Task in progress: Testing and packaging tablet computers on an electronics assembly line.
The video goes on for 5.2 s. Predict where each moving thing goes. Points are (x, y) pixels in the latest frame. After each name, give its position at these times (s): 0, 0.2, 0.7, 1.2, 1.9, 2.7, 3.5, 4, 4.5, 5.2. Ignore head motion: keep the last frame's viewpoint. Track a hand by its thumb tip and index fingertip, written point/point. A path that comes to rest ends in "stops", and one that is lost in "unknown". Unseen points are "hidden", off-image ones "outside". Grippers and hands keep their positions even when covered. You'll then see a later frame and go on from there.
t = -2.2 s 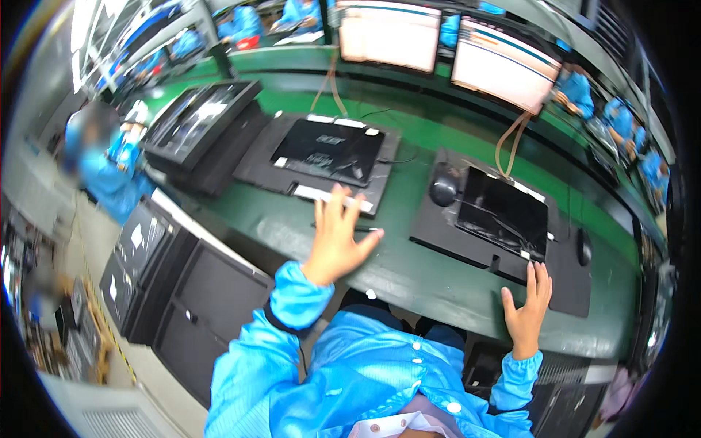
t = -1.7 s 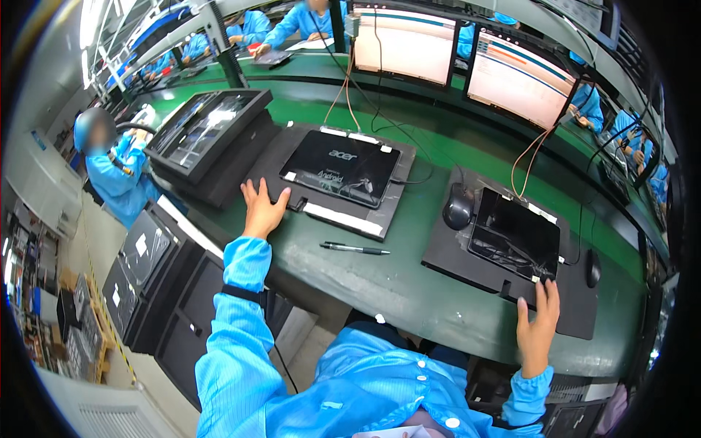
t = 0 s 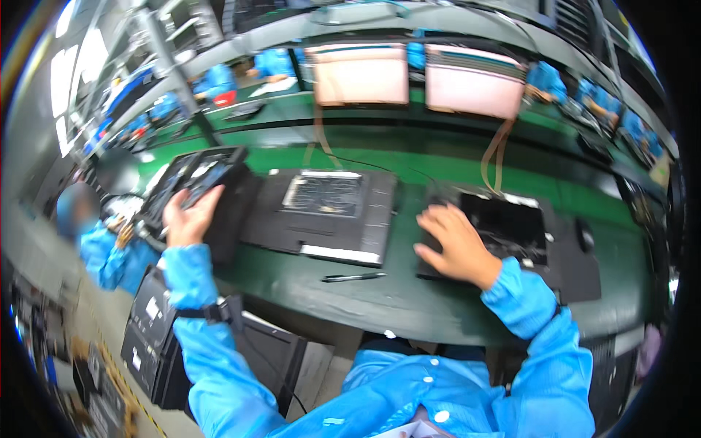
film-wrapped tablet with white label: (504, 228) (504, 228) (504, 228) (504, 228) (521, 234) (302, 348) (312, 352) (243, 356) (247, 356) (255, 355)
black and clear pen: (354, 277) (354, 277) (354, 277) (354, 277) (354, 277) (364, 280) (415, 298) (413, 290) (418, 276) (418, 276)
black USB cable with white-tagged plug: (555, 239) (555, 239) (555, 239) (552, 239) hidden hidden hidden hidden (557, 275) (557, 275)
left hand: (193, 190)/(209, 187) (201, 224)/(221, 205) (403, 296)/(402, 292) (492, 285)/(498, 257) (498, 255)/(512, 232) (289, 359)/(291, 345) (297, 359)/(297, 346) (237, 385)/(227, 366) (286, 335)/(280, 324) (481, 368)/(490, 340)
right hand: (425, 249)/(427, 221) (455, 217)/(469, 193) (468, 250)/(478, 221) (555, 245)/(552, 233) (581, 211)/(583, 197) (367, 306)/(372, 298) (375, 314)/(379, 312) (404, 342)/(413, 319) (595, 371)/(607, 377) unknown

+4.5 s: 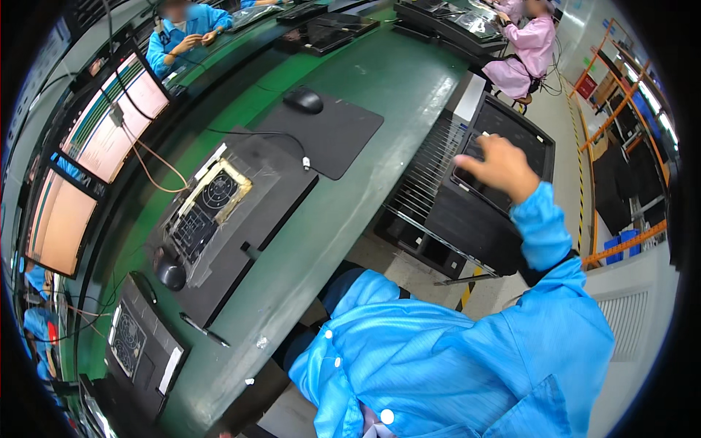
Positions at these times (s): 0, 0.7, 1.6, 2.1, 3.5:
film-wrapped black tablet: hidden hidden (441, 152) (225, 359) (185, 342)
left hand: outside (324, 330)/(303, 300) (383, 201)/(330, 163) (232, 385)/(228, 363) (203, 374)/(193, 355)
right hand: (460, 168)/(482, 152) (516, 88)/(517, 96) (472, 82)/(456, 78) (288, 312)/(262, 298) (306, 143)/(310, 154)

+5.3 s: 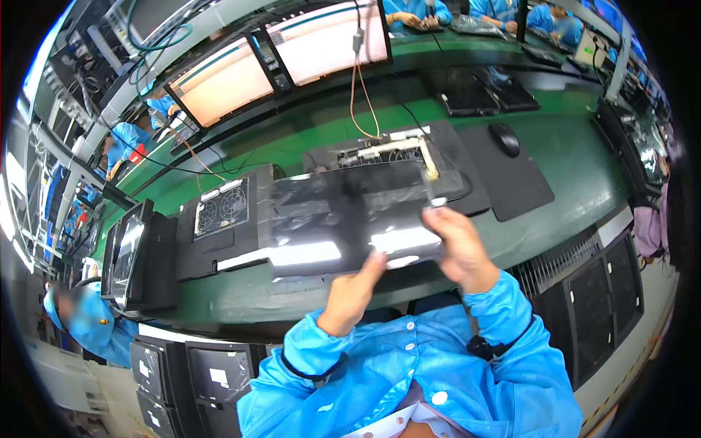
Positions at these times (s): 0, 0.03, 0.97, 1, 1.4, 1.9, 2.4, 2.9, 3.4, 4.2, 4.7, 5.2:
film-wrapped black tablet: (353, 220) (364, 212) (392, 160) (392, 159) (328, 178) stops
film-wrapped black tablet: (508, 90) (508, 90) (508, 90) (508, 90) (486, 81) (474, 85) (498, 87) (578, 139) (606, 199) (386, 232) (185, 293) (169, 300)
film-wrapped black tablet: (466, 92) (466, 92) (466, 92) (466, 92) (438, 92) (428, 105) (435, 101) (537, 101) (556, 145) stops
flat black foam carrier tray: (489, 93) (489, 93) (489, 93) (489, 93) (464, 89) (454, 99) (469, 99) (555, 121) (582, 174) (576, 175) stops
black USB cable with white-tagged plug: (444, 201) (455, 191) (460, 157) stops
left hand: (383, 258)/(389, 246) (395, 273)/(398, 266) (371, 218)/(347, 183) (371, 217)/(348, 183) (377, 271)/(373, 244) (375, 284)/(376, 281) (373, 285)/(374, 281) (380, 284)/(380, 283) (380, 286)/(380, 283) (346, 300)/(385, 249) (225, 314)/(220, 298) (212, 322)/(213, 311)
right hand: (427, 211)/(413, 209) (441, 200)/(428, 198) (447, 202)/(449, 174) (447, 201)/(448, 174) (509, 103)/(521, 105) (490, 91)/(509, 100) (517, 93)/(517, 106) (590, 152)/(582, 157) (615, 218)/(605, 223) (480, 196)/(467, 189) (298, 196)/(299, 172) (298, 203)/(289, 195)

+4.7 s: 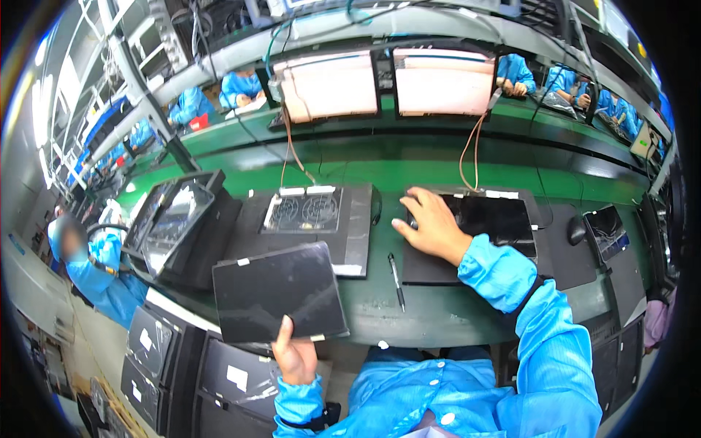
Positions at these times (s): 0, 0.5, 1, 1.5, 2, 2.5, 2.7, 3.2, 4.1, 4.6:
film-wrapped black tablet: (279, 293) (263, 298) (271, 294) (276, 290) (284, 278) (306, 221) (305, 222) (309, 221) stops
black USB cable: hidden (380, 221) (375, 222) (334, 274) (352, 265) (363, 215) hidden hidden hidden hidden
left hand: (286, 320)/(281, 302) (265, 324)/(270, 313) (269, 319)/(275, 308) (277, 316)/(283, 303) (290, 295)/(298, 283) (303, 223)/(316, 221) (309, 247)/(313, 263) (299, 258)/(264, 224) stops
right hand: (399, 223)/(405, 200) (387, 229)/(379, 219) (383, 222)/(379, 216) (344, 280)/(340, 270) (353, 273)/(353, 262) (346, 247)/(353, 216) (347, 255)/(349, 221) (346, 254)/(348, 220) (488, 285)/(491, 248) (498, 283)/(498, 247)

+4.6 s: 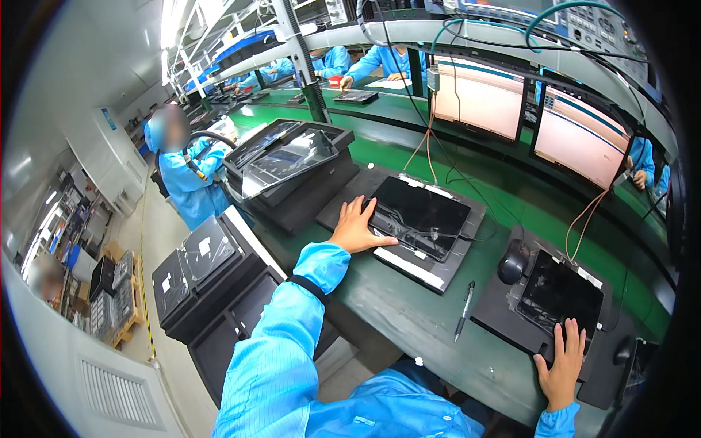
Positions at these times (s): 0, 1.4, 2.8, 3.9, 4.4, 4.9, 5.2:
left hand: (392, 242)/(370, 198) (493, 343)/(507, 317) (504, 343)/(511, 315) stops
right hand: (541, 362)/(561, 327) (570, 352)/(593, 333) (572, 347)/(594, 330) unknown

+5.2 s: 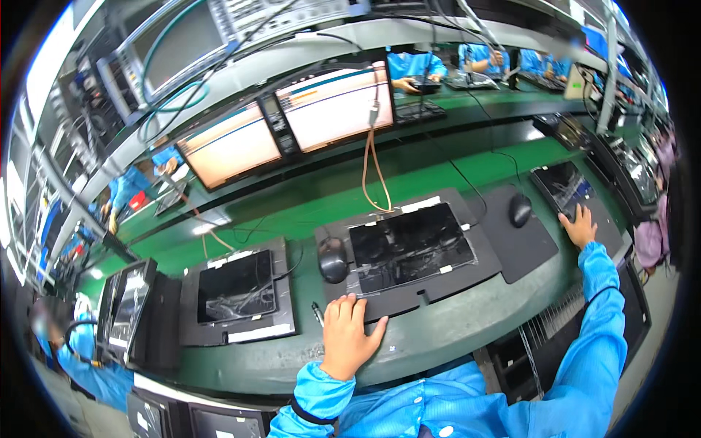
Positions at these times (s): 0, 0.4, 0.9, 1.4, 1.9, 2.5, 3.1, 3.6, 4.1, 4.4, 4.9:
film-wrapped Acer tablet: (129, 309) (129, 309) (129, 309) (129, 309) (129, 309) (129, 309) (129, 309) (131, 310) (142, 263) (167, 285) (177, 289)
left hand: (381, 320)/(365, 301) (384, 320)/(365, 301) (381, 317)/(365, 302) (386, 318)/(366, 299) (389, 315)/(367, 305) (385, 318)/(367, 300) (264, 320)/(245, 308) (144, 329)/(129, 323) (126, 282)/(118, 285) (150, 277)/(145, 285) (152, 279)/(147, 286)
right hand: (560, 218)/(580, 205) (509, 258)/(508, 248) (492, 259)/(496, 267) (501, 253)/(510, 265) (506, 241)/(510, 251) (500, 253)/(508, 265) (505, 247)/(508, 258) stops

